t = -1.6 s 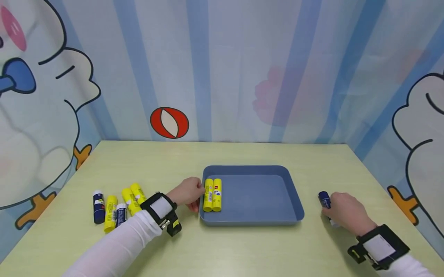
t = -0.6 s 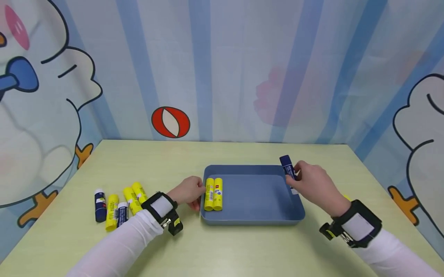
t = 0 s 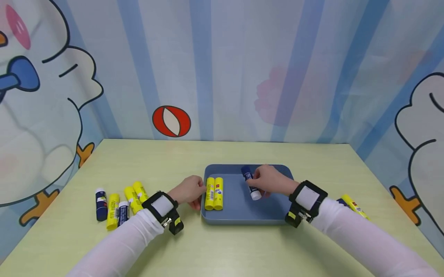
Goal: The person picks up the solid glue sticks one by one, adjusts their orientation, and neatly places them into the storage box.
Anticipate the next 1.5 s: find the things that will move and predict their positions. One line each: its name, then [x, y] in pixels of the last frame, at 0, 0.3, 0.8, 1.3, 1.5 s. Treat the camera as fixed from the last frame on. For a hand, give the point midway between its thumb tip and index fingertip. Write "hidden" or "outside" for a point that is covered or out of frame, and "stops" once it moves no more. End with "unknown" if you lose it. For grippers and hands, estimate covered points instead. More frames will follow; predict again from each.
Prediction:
dark blue glue stick: [251, 183] [238, 188] [232, 190] [230, 192] [229, 192]
right hand: [248, 182] [237, 186] [232, 189] [229, 190] [228, 191]

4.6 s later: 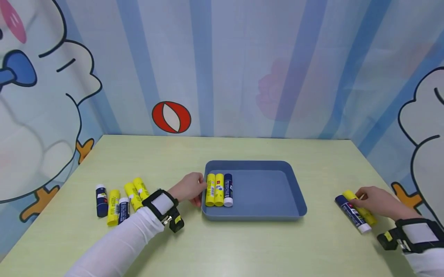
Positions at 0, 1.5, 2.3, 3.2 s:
yellow glue stick: [360, 208] [332, 183] [262, 184] [243, 188]
right hand: [342, 196] [315, 175] [254, 175] [238, 179]

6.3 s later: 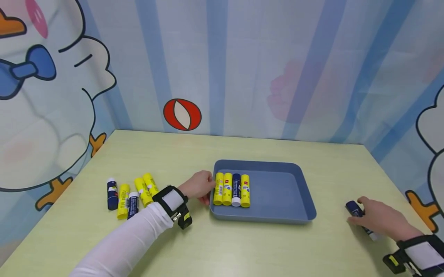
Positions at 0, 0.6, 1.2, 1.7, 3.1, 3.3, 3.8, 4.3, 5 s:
dark blue glue stick: [362, 220] [359, 219] [347, 202] [300, 174] [258, 190] [258, 191] [255, 191] stops
right hand: [342, 207] [343, 211] [331, 193] [290, 167] [253, 186] [253, 186] [251, 186] [250, 180] [274, 167]

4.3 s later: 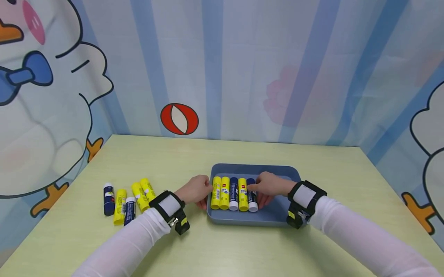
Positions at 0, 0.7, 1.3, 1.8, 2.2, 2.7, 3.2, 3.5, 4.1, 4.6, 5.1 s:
yellow glue stick: [148, 191] [148, 191] [148, 191] [148, 191] [148, 191] [148, 191] [148, 191] [148, 191] [154, 192] [156, 191] [157, 184]
left hand: [211, 186] [212, 186] [212, 186] [211, 186] [212, 186] [197, 182] [159, 172] [152, 178] [155, 185] [159, 185] [160, 180]
right hand: [248, 183] [271, 169] [296, 180] [294, 186] stops

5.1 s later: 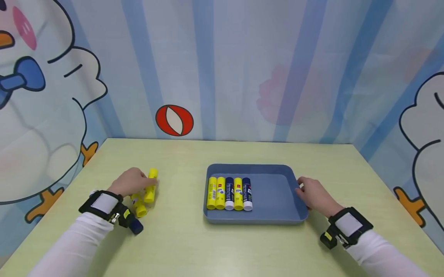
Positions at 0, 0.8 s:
yellow glue stick: [151, 185] [198, 178]
left hand: [156, 182] [198, 172]

